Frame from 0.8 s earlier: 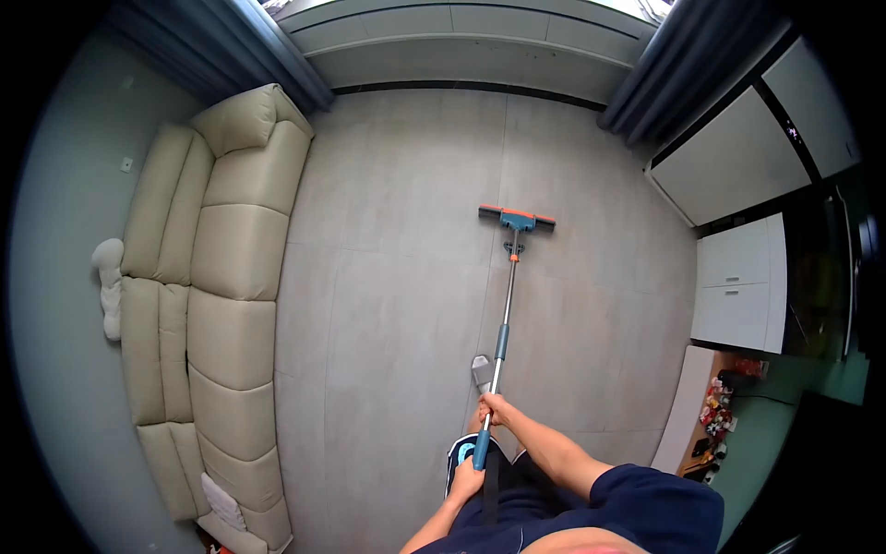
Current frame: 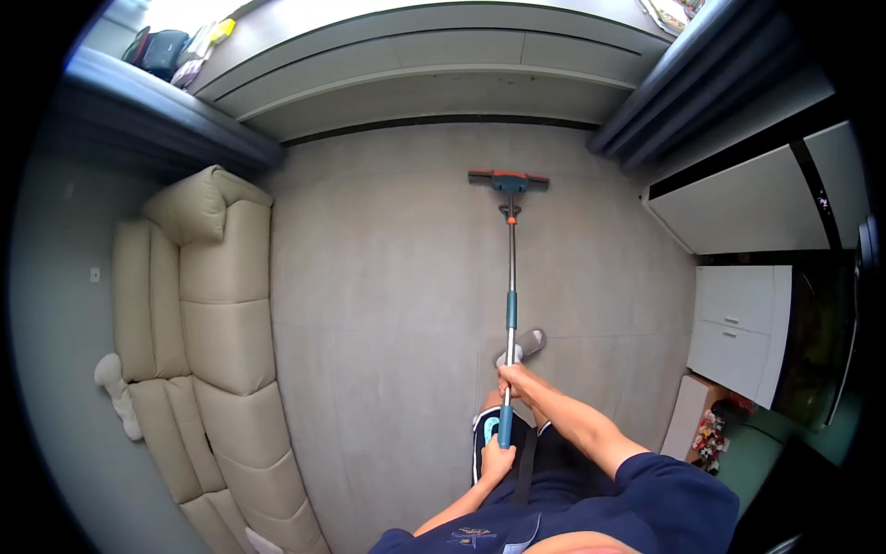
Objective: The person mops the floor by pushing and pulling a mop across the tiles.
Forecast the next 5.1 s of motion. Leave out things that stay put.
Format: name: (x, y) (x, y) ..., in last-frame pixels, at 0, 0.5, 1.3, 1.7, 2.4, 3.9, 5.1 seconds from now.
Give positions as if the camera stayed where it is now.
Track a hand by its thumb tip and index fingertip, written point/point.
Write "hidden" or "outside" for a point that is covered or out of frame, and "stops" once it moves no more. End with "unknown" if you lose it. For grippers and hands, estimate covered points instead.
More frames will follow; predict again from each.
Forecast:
teal and orange sponge mop: (512, 305) (527, 213) (531, 228) (535, 240) (511, 419) outside outside
left hand: (512, 445)/(506, 444) (549, 342)/(544, 343) (551, 355)/(544, 356) (538, 349)/(540, 357) (500, 502)/(500, 517) outside outside
right hand: (501, 372)/(504, 377) (525, 278)/(530, 279) (518, 280)/(521, 291) (530, 292)/(521, 310) (507, 469)/(495, 478) outside outside

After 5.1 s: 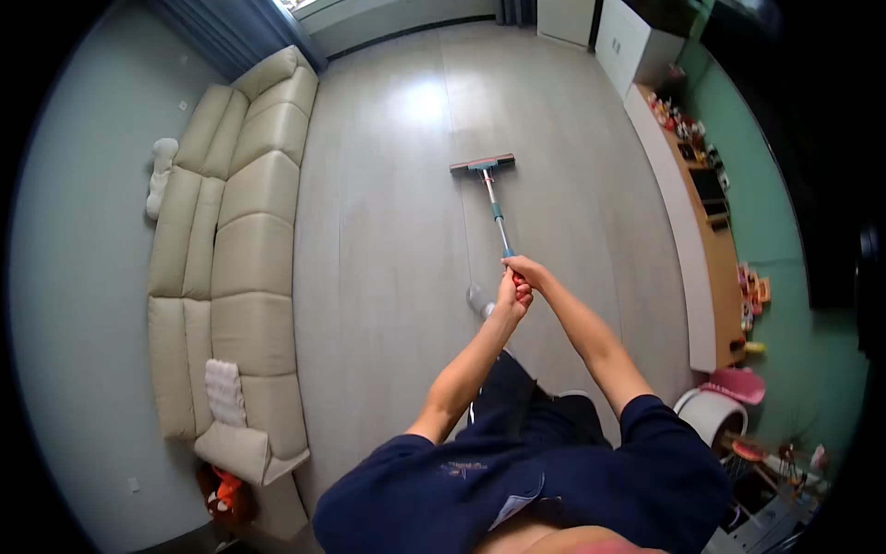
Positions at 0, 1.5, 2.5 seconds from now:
teal and orange sponge mop: (497, 212) (505, 513) (521, 531)
left hand: (510, 270)/(516, 285) outside outside
right hand: (500, 261)/(506, 276) (506, 543)/(506, 547) outside

